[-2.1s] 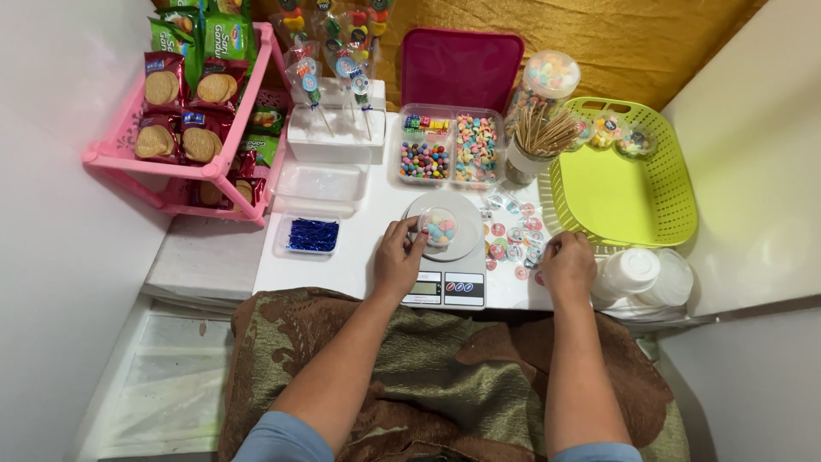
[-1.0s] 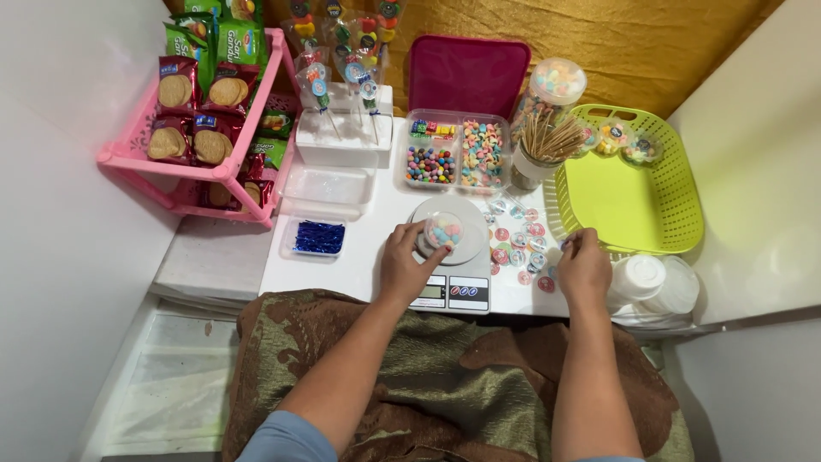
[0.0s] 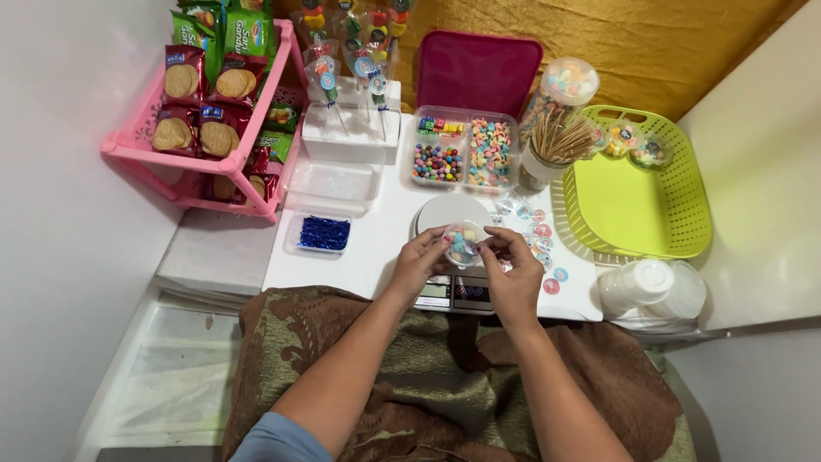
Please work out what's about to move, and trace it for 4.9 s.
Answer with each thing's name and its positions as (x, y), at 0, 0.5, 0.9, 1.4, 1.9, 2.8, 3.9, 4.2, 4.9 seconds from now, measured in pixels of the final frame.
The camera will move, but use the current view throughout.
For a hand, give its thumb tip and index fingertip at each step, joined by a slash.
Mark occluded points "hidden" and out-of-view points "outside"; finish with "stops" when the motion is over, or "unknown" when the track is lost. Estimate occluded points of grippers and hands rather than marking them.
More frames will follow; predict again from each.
clear lidded cup of pastel candies: (463, 244) (466, 249) (465, 251) (465, 249) (469, 255) (471, 261) (457, 243) (451, 237) (463, 242)
small round sticker: (471, 246) (467, 249) (466, 251) (466, 251) (469, 254) hidden (457, 238) (451, 232) (462, 237)
left hand: (446, 240)/(451, 227) (452, 244)/(456, 231) (453, 245)/(460, 232) (450, 241)/(460, 227) (467, 265)/(470, 230) (455, 247)/(474, 241) (437, 236)/(444, 234) (432, 232)/(436, 229) (450, 244)/(445, 228)
right hand: (481, 249)/(484, 230) (476, 250)/(479, 234) (477, 249)/(476, 237) (472, 248)/(492, 220) (469, 254)/(481, 225) (465, 262)/(476, 227) (460, 264)/(467, 229) stops

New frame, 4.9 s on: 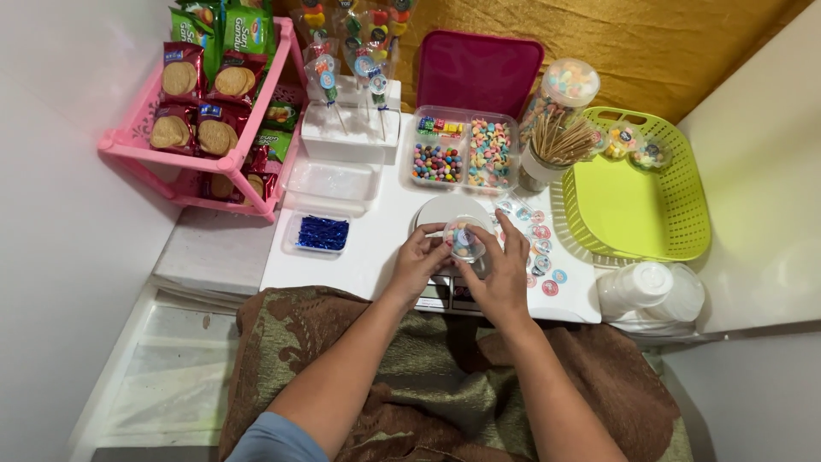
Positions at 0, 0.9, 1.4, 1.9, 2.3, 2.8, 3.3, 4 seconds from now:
clear lidded cup of pastel candies: (463, 243) (458, 237) (516, 222) (602, 192) (606, 177) (659, 187) stops
small round sticker: (463, 237) (458, 233) (515, 217) (605, 187) (627, 185) (663, 182) stops
left hand: (450, 244)/(445, 228) (443, 238)/(443, 223) stops
right hand: (457, 260)/(468, 226) (460, 259)/(461, 236) (523, 228)/(530, 207) (613, 196)/(625, 193) (611, 178)/(616, 164) (607, 186)/(621, 175) (605, 237)/(622, 208) (664, 288)/(680, 250)

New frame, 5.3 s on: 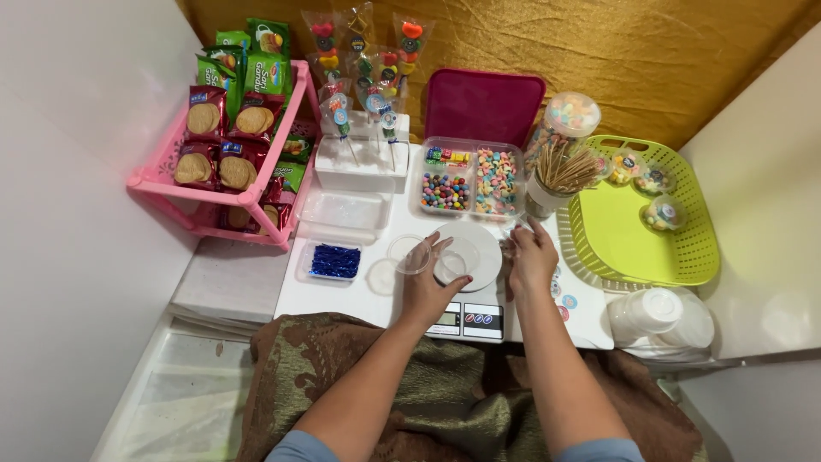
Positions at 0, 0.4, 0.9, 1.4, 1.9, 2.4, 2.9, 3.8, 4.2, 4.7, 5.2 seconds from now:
small clear plastic spoon: (518, 221) (516, 200) (505, 202) (506, 199) (506, 202) (513, 205) (511, 211) (500, 238) (479, 265) (471, 268) (469, 274)
right hand: (518, 231)/(531, 219) (525, 200)/(521, 189) (514, 222)/(505, 211) (522, 218)/(512, 208) (519, 223)/(509, 213) (534, 213)/(524, 205) (536, 215)/(526, 207) (560, 256)/(541, 247) (515, 265)/(497, 267) (501, 271)/(481, 273) (488, 277)/(475, 277)

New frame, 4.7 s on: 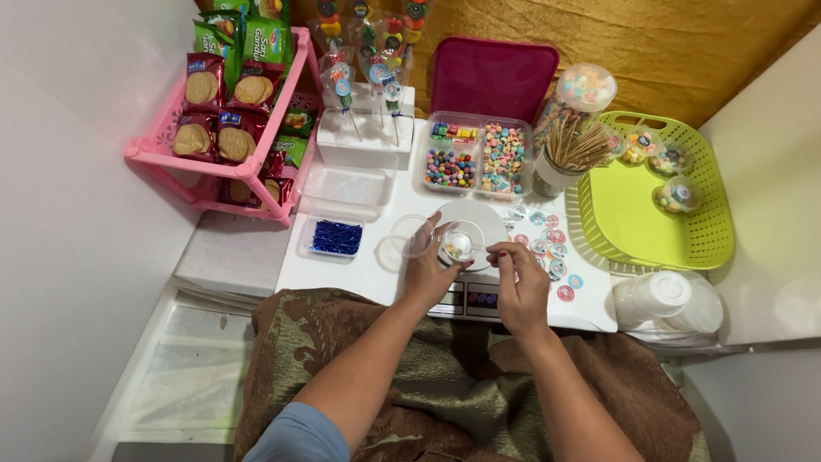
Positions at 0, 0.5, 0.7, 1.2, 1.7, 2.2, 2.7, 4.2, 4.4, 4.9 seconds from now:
right hand: (506, 250)/(485, 252) (492, 256)/(478, 256) (507, 252)/(496, 251) (498, 253)/(485, 253) (489, 257)/(477, 257) (492, 257)/(480, 259) (487, 260)/(475, 261) stops

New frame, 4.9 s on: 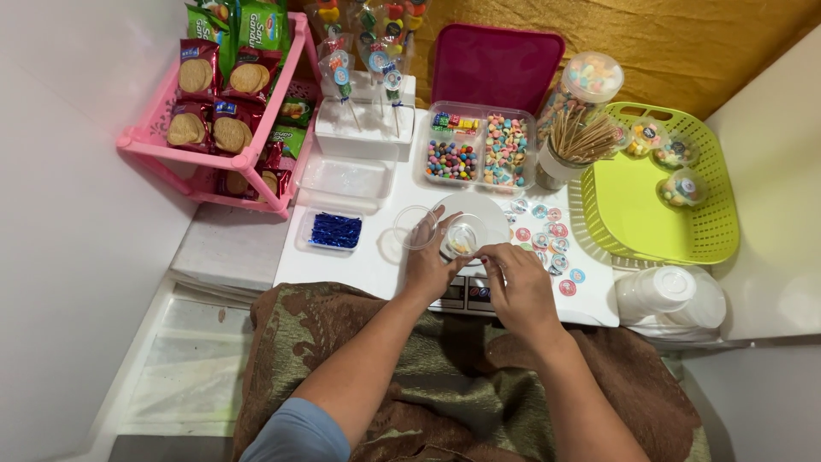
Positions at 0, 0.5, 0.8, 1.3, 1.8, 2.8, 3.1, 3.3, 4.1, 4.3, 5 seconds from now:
small clear plastic spoon: (471, 249) (469, 247) (467, 248) (515, 218) (517, 165) (513, 184) (518, 183) (529, 185) (486, 240) (484, 240) (472, 246)
right hand: (486, 256)/(477, 257) (489, 255)/(476, 253) (485, 256)/(473, 255) (549, 221)/(533, 214) (536, 177)/(528, 167) (551, 189)/(540, 174) (562, 193)/(551, 177) (578, 204)/(562, 192) (531, 235)/(508, 243) (523, 238)/(502, 246) (493, 245)/(479, 251)

